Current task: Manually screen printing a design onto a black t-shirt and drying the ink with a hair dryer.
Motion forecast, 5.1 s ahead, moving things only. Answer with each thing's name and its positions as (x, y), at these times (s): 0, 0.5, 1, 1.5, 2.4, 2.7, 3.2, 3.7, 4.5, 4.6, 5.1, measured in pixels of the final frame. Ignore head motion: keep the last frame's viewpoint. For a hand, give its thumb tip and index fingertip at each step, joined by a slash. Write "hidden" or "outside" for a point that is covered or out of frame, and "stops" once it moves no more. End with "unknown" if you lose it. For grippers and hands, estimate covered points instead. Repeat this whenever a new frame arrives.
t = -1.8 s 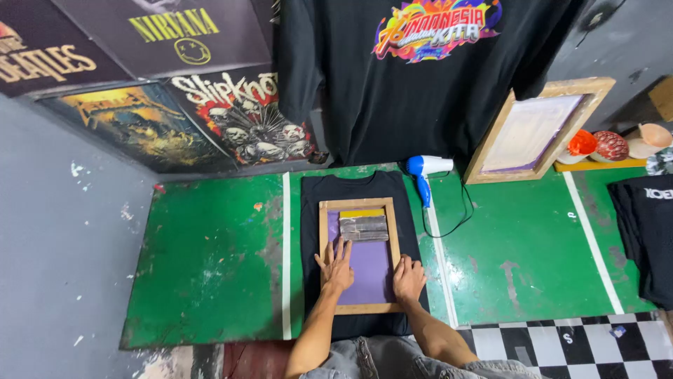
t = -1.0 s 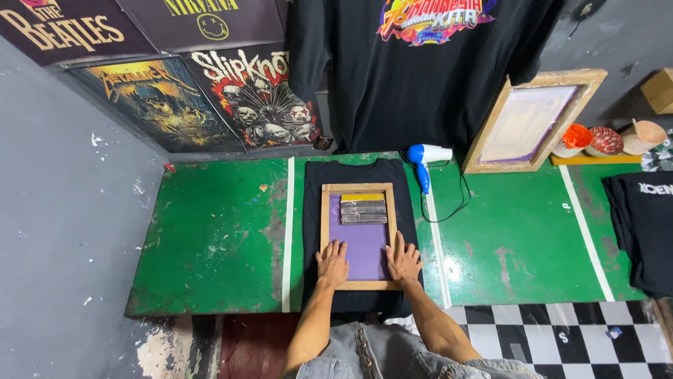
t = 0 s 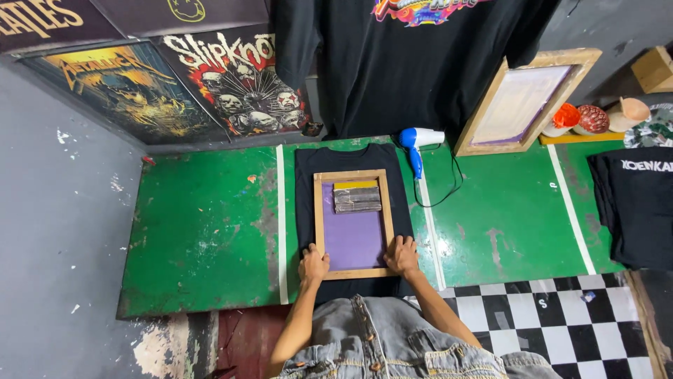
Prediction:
wooden screen printing frame with purple mesh and squeegee: (354, 223) (357, 223) (355, 219) (353, 220) (355, 225) (356, 230) (356, 229) (359, 239) (414, 234) (432, 231) (495, 238)
left hand: (327, 254)/(312, 245) (326, 262)/(311, 250) (325, 257)/(312, 249) (323, 256)/(311, 248) (322, 255)/(313, 245) (322, 246)/(312, 230) (327, 236)/(315, 226) (324, 227)/(316, 223) (370, 226)/(358, 221) (388, 224)/(376, 218) (451, 233)/(437, 228)
right hand: (383, 256)/(396, 243) (387, 253)/(398, 246) (386, 250)/(398, 239) (384, 250)/(397, 238) (390, 235)/(396, 228) (386, 234)/(402, 219) (384, 240)/(398, 233) (383, 231)/(396, 221) (440, 230)/(448, 221) (459, 228)/(467, 218) (516, 235)/(521, 224)

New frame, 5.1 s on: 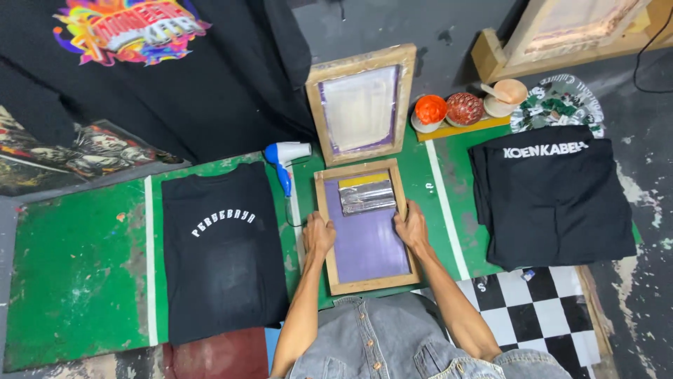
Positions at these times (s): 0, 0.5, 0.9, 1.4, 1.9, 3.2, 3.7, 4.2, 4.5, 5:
wooden screen printing frame with purple mesh and squeegee: (366, 225) (365, 212) (361, 206) (368, 200) stops
blue and white hair dryer: (282, 157) (282, 157) (282, 157) (282, 157) (282, 157) (246, 143) (247, 143) (214, 185) (159, 218) (74, 248)
left hand: (330, 222)/(320, 217) (331, 213)/(320, 207) (330, 206)/(317, 201) (296, 226)/(286, 222) (237, 243)/(230, 239) (209, 263)/(205, 259) (210, 263)/(203, 262) (213, 267)/(205, 262) (223, 238)/(232, 227) (146, 250)/(149, 257)
right hand: (396, 214)/(403, 201) (393, 203)/(400, 189) (388, 202)/(400, 183) (358, 213)/(365, 199) (292, 231)/(300, 219) (272, 182)/(289, 169) (273, 178)/(285, 173) (255, 231)/(264, 217) (224, 260)/(225, 240) (250, 267)/(264, 256)

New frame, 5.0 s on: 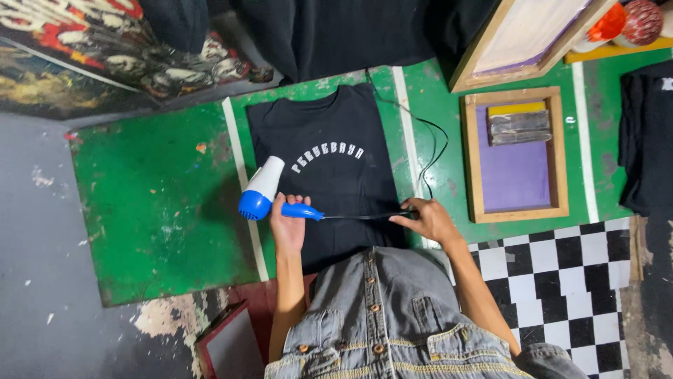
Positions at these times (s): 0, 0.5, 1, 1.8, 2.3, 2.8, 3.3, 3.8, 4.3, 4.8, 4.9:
blue and white hair dryer: (263, 197) (294, 214) (261, 205) (274, 202) (245, 196) (249, 195) (277, 198) (240, 184) (283, 186) (249, 175) (267, 178)
left hand: (280, 194)/(285, 201) (310, 211)/(311, 223) (282, 204)/(286, 215) (295, 203)/(295, 217) (265, 196)/(267, 210) (268, 195)/(271, 208) (298, 201)/(300, 215) (262, 185)/(263, 199) (303, 192)/(304, 204) (269, 176)/(271, 190) (286, 181)/(286, 195)
right hand: (394, 220)/(404, 208) (377, 219)/(380, 210) (315, 197)/(312, 172) (301, 202)/(296, 173) (301, 199)/(297, 166) (311, 194)/(313, 157) (304, 196)/(299, 162) (317, 186)/(319, 153) (317, 187)/(322, 154) unknown

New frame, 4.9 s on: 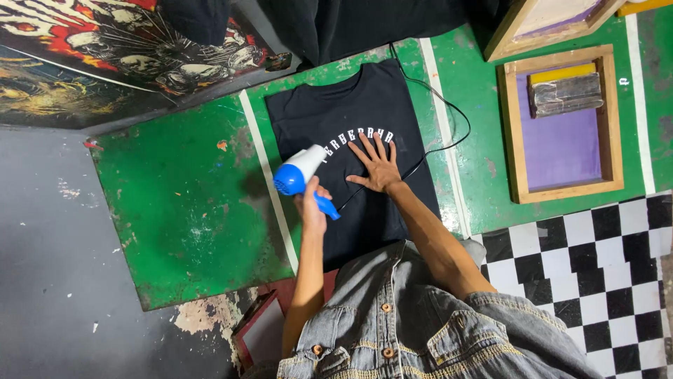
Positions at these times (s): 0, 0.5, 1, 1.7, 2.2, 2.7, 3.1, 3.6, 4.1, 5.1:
blue and white hair dryer: (300, 176) (312, 172) (283, 184) (255, 198) (352, 180) (316, 174) (272, 184) (408, 181) (260, 192) (320, 177)
left hand: (316, 176)/(317, 190) (329, 176)/(331, 189) (301, 183)/(304, 195) (275, 193)/(276, 202) (361, 184)/(362, 198) (334, 181)/(335, 187) (292, 185)/(294, 191) (415, 199)/(407, 207) (280, 189)/(282, 196) (339, 185)/(340, 191)
right hand: (346, 179)/(350, 143) (347, 180)/(350, 144) (361, 170)/(374, 136) (376, 154)/(391, 124) (327, 183)/(322, 157) (358, 175)/(356, 149) (357, 171)/(363, 143) (323, 194)/(316, 170) (375, 158)/(378, 132) (360, 175)/(358, 149)

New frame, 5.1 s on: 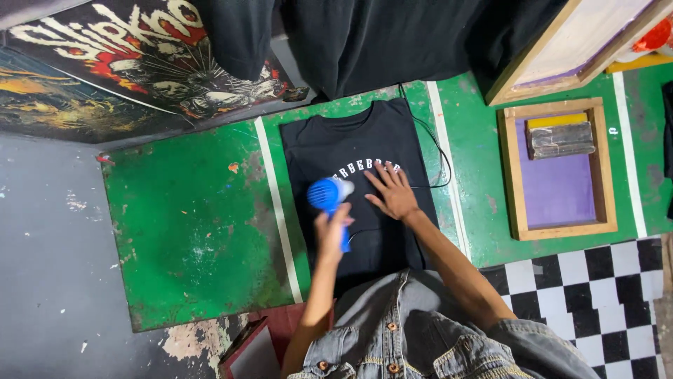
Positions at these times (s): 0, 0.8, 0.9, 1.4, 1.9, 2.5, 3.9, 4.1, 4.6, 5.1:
blue and white hair dryer: (329, 197) (428, 209) (458, 227) (299, 202) (305, 203) (350, 196) (299, 205) (242, 224) (362, 199) (335, 200)
left hand: (348, 206)/(347, 211) (437, 230)/(425, 238) (456, 247)/(438, 254) (316, 207)/(315, 216) (323, 209)/(324, 218) (364, 206)/(358, 220) (317, 210)/(317, 220) (262, 221)/(266, 228) (376, 209)/(372, 217) (350, 210)/(347, 221)
right hand: (366, 198)/(365, 173) (336, 210)/(334, 182) (335, 212)/(329, 184) (376, 193)/(379, 165) (356, 198)/(357, 170) (360, 201)/(356, 176) (373, 192)/(375, 166) (390, 182)/(395, 158) (362, 195)/(354, 175) (365, 200)/(365, 174)

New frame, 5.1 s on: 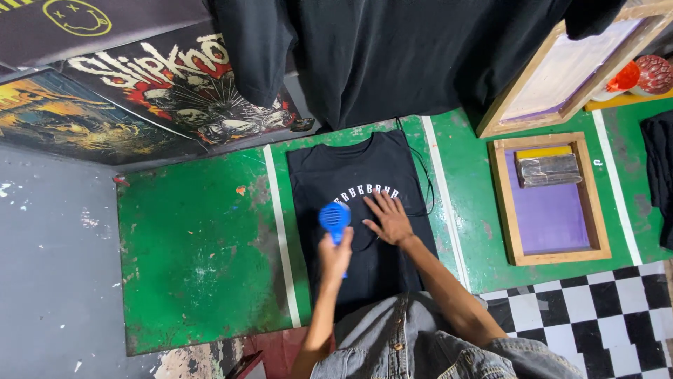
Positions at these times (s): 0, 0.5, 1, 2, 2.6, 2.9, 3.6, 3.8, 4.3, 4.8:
blue and white hair dryer: (335, 220) (281, 227) (431, 220) (332, 205) (374, 212) (288, 222) (428, 223) (412, 224) (285, 227) (420, 230)
left hand: (350, 230)/(347, 240) (299, 231)/(300, 241) (436, 236)/(423, 242) (347, 215)/(345, 227) (386, 226)/(382, 236) (305, 228)/(306, 237) (429, 239)/(416, 245) (413, 237)/(404, 243) (302, 231)/(302, 238) (425, 243)/(414, 252)
right hand: (364, 223)/(364, 198) (378, 223)/(381, 199) (343, 226)/(342, 202) (373, 214)/(380, 189) (359, 222)/(360, 196) (389, 217)/(396, 192) (340, 222)/(342, 196) (343, 230)/(340, 205) (390, 223)/(394, 198) (353, 243)/(353, 214)

